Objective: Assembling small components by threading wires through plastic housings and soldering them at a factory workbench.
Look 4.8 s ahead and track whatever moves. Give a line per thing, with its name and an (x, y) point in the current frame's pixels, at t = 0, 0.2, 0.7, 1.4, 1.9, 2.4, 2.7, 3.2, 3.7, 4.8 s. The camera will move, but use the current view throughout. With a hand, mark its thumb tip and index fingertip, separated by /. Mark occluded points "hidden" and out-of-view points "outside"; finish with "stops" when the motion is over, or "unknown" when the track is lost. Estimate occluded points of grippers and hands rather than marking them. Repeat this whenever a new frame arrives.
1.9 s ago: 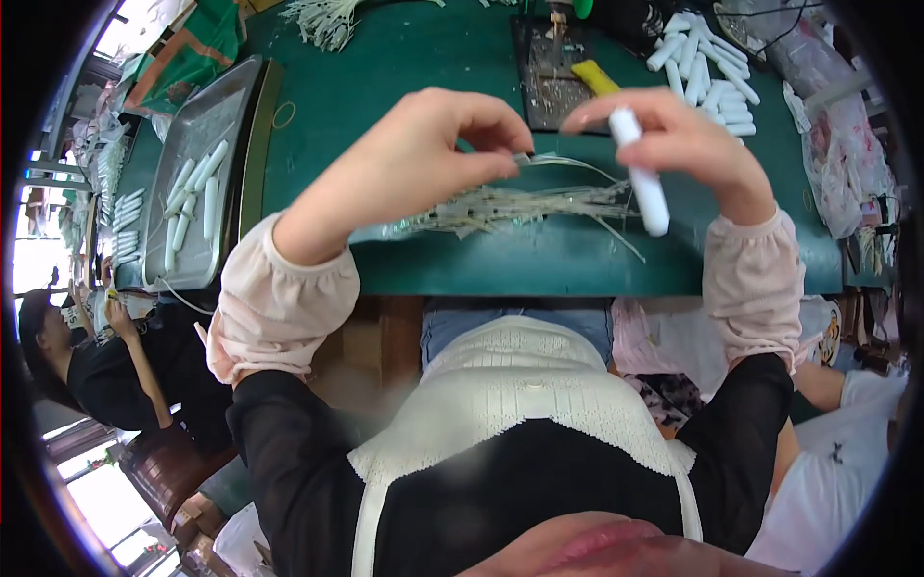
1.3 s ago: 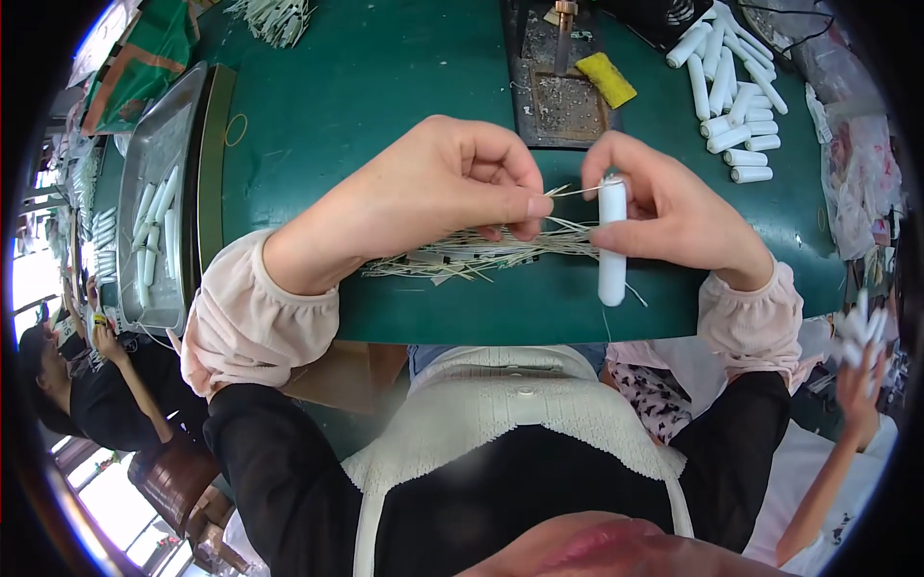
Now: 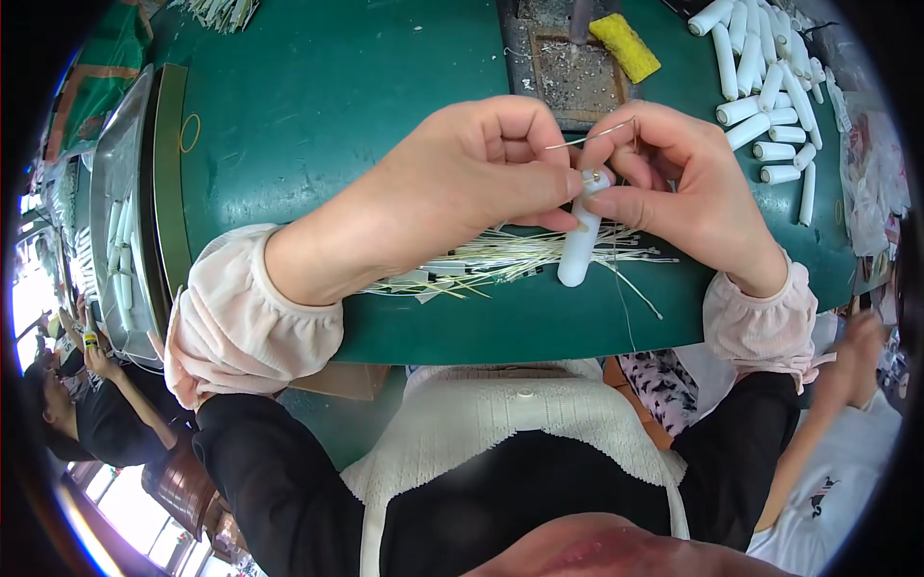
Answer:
white plastic tube housing: (583, 228) (579, 213) (569, 156) (578, 161) (574, 162) (579, 154) (575, 142) (573, 129) (572, 138) (578, 131)
small circuit board with wire leads: (508, 198) (499, 199) (481, 138) (492, 143) (500, 145) (503, 148) (498, 133) (496, 112) (496, 122) (500, 121)
thin solder wire: (595, 136) (593, 127) (607, 79) (615, 87) (614, 74) (621, 70) (602, 84) (607, 65) (610, 71) (608, 76)
left hand: (578, 178)/(560, 184) (568, 149)/(558, 156) (545, 76)/(537, 95) (563, 87)/(552, 98) (560, 96)/(547, 102) (567, 91)/(556, 103) (550, 74)/(544, 91) (534, 41)/(536, 54) (534, 54)/(530, 71) (534, 48)/(539, 65)
right hand: (602, 216)/(593, 157) (620, 160)/(620, 132) (649, 90)/(637, 128) (610, 141)/(601, 87) (652, 104)/(627, 107) (649, 74)/(629, 100) (635, 79)/(623, 121) (635, 68)/(620, 108) (640, 77)/(622, 109) (633, 84)/(621, 91)

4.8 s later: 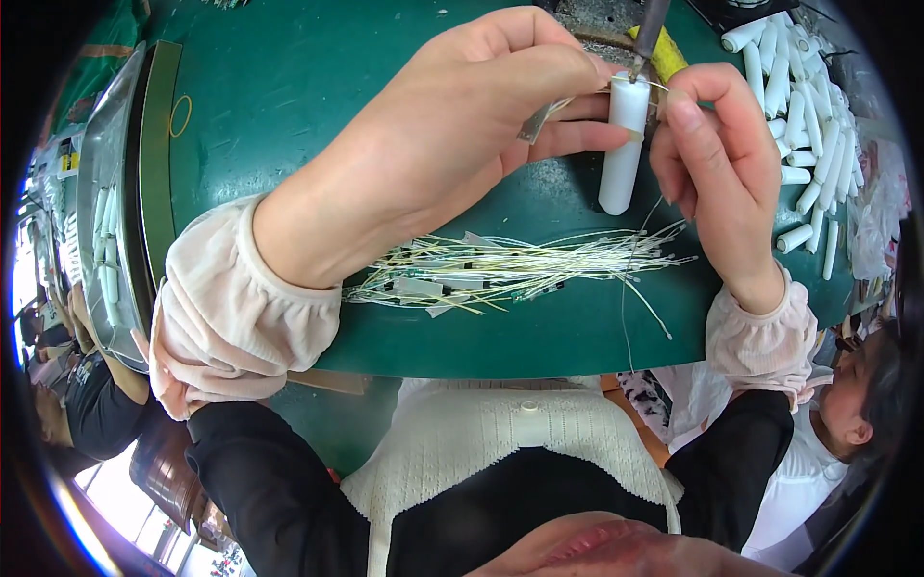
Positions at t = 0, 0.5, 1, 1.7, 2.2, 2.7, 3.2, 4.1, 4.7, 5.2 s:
white plastic tube housing: (624, 144) (620, 159) (629, 195) (622, 214) (614, 200) (615, 196) (620, 188) (611, 147) (611, 147) (621, 165)
small circuit board with wire leads: (537, 123) (535, 156) (529, 176) (520, 205) (536, 206) (547, 174) (588, 158) (575, 111) (578, 110) (589, 138)
thin solder wire: (657, 85) (661, 99) (670, 154) (671, 136) (675, 126) (675, 123) (673, 115) (654, 86) (670, 81) (682, 105)
left hand: (585, 45)/(588, 64) (599, 78)/(592, 101) (604, 160)/(594, 157) (584, 171)/(582, 152) (602, 165)/(592, 155) (599, 141)/(589, 141) (605, 119)/(611, 130) (603, 61)/(602, 81) (602, 57)/(605, 77) (602, 80)/(607, 107)
right hand: (684, 99)/(667, 103) (638, 142)/(667, 109) (632, 218)/(653, 139) (637, 209)/(630, 145) (636, 191)/(628, 134) (636, 181)/(622, 132) (640, 161)/(621, 115) (690, 93)/(670, 96) (685, 101)/(674, 94) (665, 146)/(676, 110)

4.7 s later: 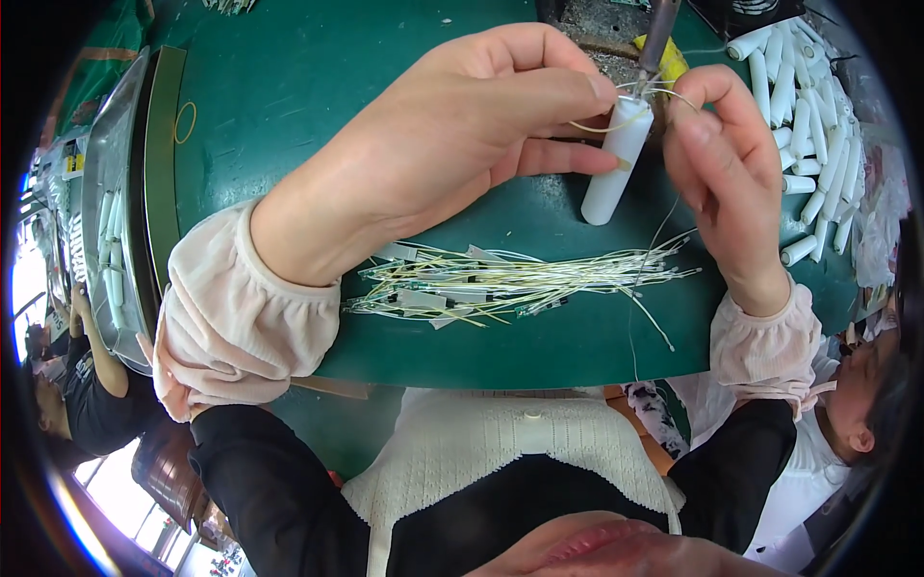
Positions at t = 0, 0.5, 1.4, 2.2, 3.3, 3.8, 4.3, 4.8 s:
white plastic tube housing: (615, 162) (625, 179) (279, 402) hidden hidden hidden hidden hidden
white plastic tube housing: (798, 250) (798, 250) (794, 197) (655, 175) (640, 192) (631, 183) (613, 181) (619, 179)
small circuit board with wire leads: (583, 125) (594, 153) hidden hidden hidden hidden hidden hidden
small circuit board with wire leads: hidden hidden hidden hidden (541, 128) (576, 189) (588, 188) (572, 171)
thin solder wire: (674, 94) (686, 118) hidden (691, 171) (689, 192) (682, 191) (669, 182) (668, 174)
left hand: (608, 73)/(610, 91) (607, 96)/(612, 122) (229, 421)/(211, 398) (494, 172)/(493, 151) (594, 160)/(596, 141) (590, 169)/(595, 152) (629, 153)/(627, 138) (629, 127)/(623, 122)
right hand: (689, 114)/(678, 106) (669, 159)/(680, 123) (812, 213)/(814, 185) (692, 200)/(693, 162) (653, 192)/(658, 135) (675, 194)/(680, 143) (643, 171)/(656, 117) (635, 153)/(649, 104)

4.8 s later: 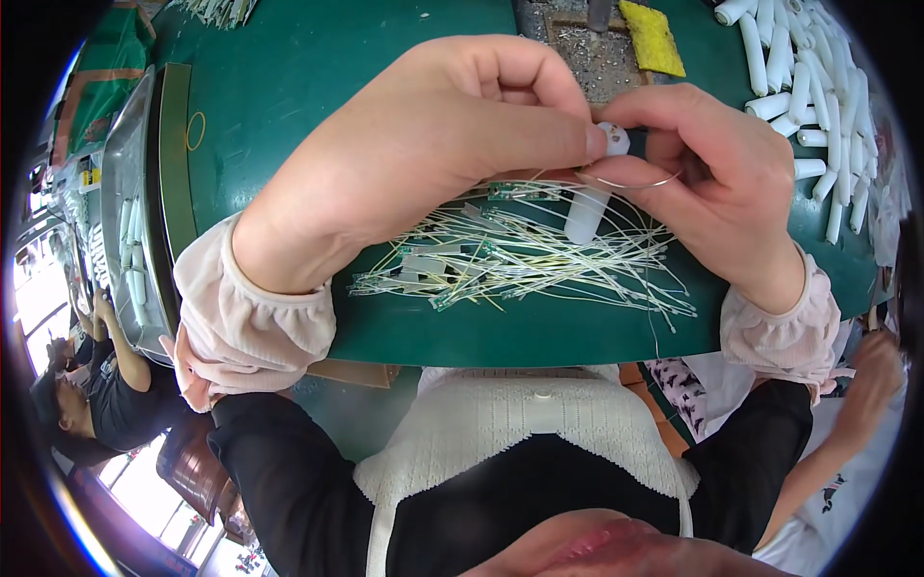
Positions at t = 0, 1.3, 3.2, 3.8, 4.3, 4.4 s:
white plastic tube housing: (595, 188) (585, 140) (587, 189) (619, 199) (630, 186) (630, 185)
small circuit board with wire leads: (528, 190) (510, 133) (536, 222) (523, 197) (560, 166) (555, 178)
thin solder wire: (635, 185) (618, 61) (646, 106) (688, 112) (690, 95) (693, 94)
left hand: (586, 141)/(581, 136) (549, 56)/(550, 65) (425, 345)/(448, 296) (402, 216)/(425, 185) (463, 352)/(497, 310) (453, 342)/(488, 302)
right hand: (602, 164)/(612, 114) (652, 63)/(626, 71) (609, 177)/(596, 117) (655, 211)/(637, 134) (661, 174)/(648, 111) (660, 173)/(649, 110)

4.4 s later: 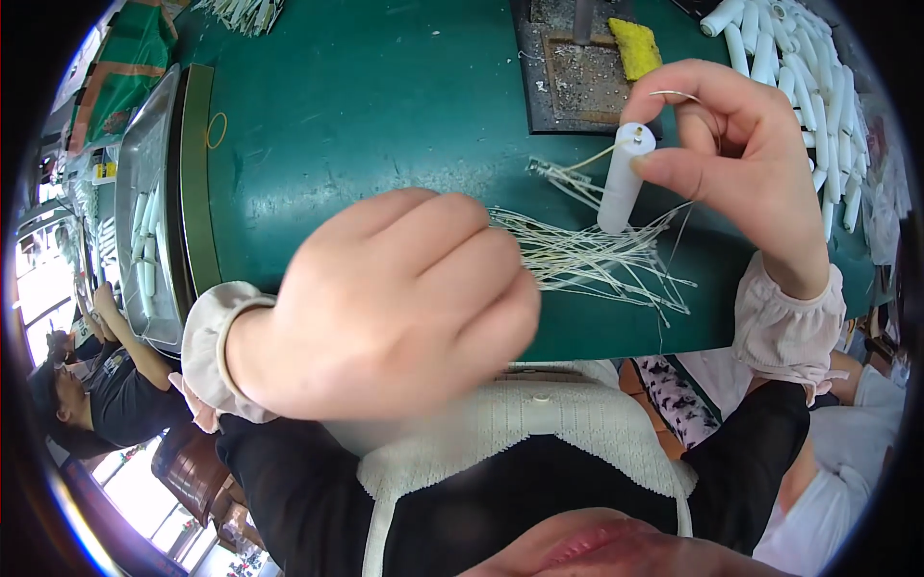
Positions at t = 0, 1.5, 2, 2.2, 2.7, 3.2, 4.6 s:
white plastic tube housing: (624, 179) (586, 187) (611, 162) (602, 173) (597, 155) (586, 131) (593, 160)
small circuit board with wire leads: (556, 173) (547, 166) (530, 162) (547, 158) (551, 139) (539, 113) (551, 148)
thin solder wire: (677, 94) (634, 108) (632, 93) (626, 103) (622, 85) (613, 73) (637, 109)
left hand: (460, 320)/(493, 278) (568, 137)/(565, 137) (568, 123)/(566, 129) (568, 116)/(567, 123) (574, 94)/(579, 103) (550, 60)/(567, 74) (560, 91)/(568, 108)
right hand: (651, 167)/(638, 110) (610, 166)/(582, 127) (611, 158)/(583, 116) (606, 171)/(585, 117) (628, 115)/(610, 89) (640, 70)/(630, 80) (620, 146)/(639, 116)

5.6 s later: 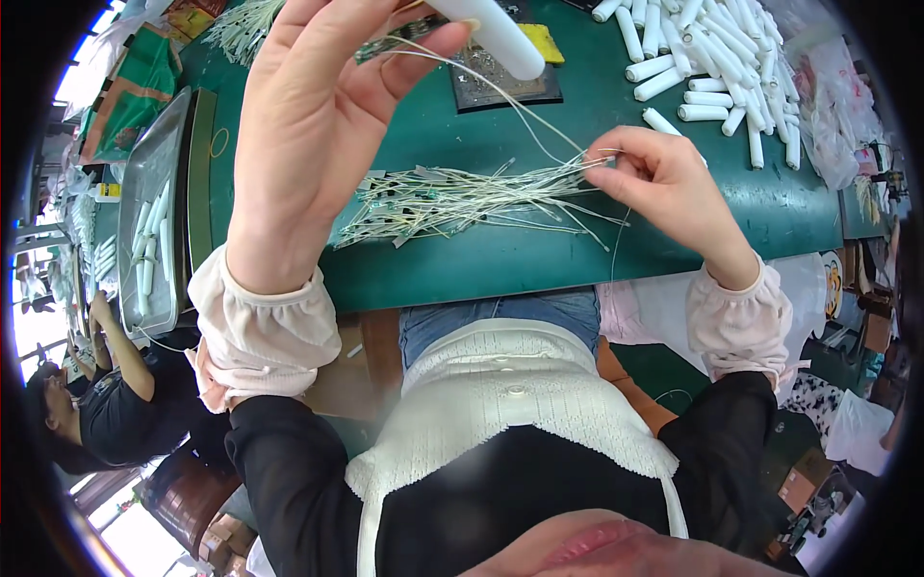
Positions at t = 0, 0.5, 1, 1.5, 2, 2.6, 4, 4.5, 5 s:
white plastic tube housing: (494, 30) (409, 49) (404, 79) (393, 68) (437, 89) (465, 93) (237, 352) hidden hidden
white plastic tube housing: (670, 133) (670, 133) (670, 133) (670, 133) (670, 133) (670, 133) (670, 133) (686, 161) (594, 238)
small circuit board with wire leads: (393, 40) (353, 85) (353, 97) (318, 94) (371, 110) (388, 111) (293, 342) hidden hidden
thin solder wire: (606, 154) (600, 171) (610, 159) (604, 189) (602, 196) (612, 169) (692, 136) (689, 124) (579, 165)
left hand: outside (312, 38)/(328, 43) (327, 64)/(345, 65) (291, 43)/(296, 62) (352, 46)/(352, 65) (375, 37)/(377, 61) (184, 344)/(185, 344) (440, 244)/(422, 235) (477, 262)/(481, 257)
right hand: (594, 174)/(594, 170) (599, 170)/(594, 168) (611, 164)/(604, 179) (611, 187)/(608, 196) (603, 205)/(605, 201) (608, 177)/(607, 166) (680, 142)/(683, 128) (672, 134)/(682, 118) (576, 194)/(573, 174)

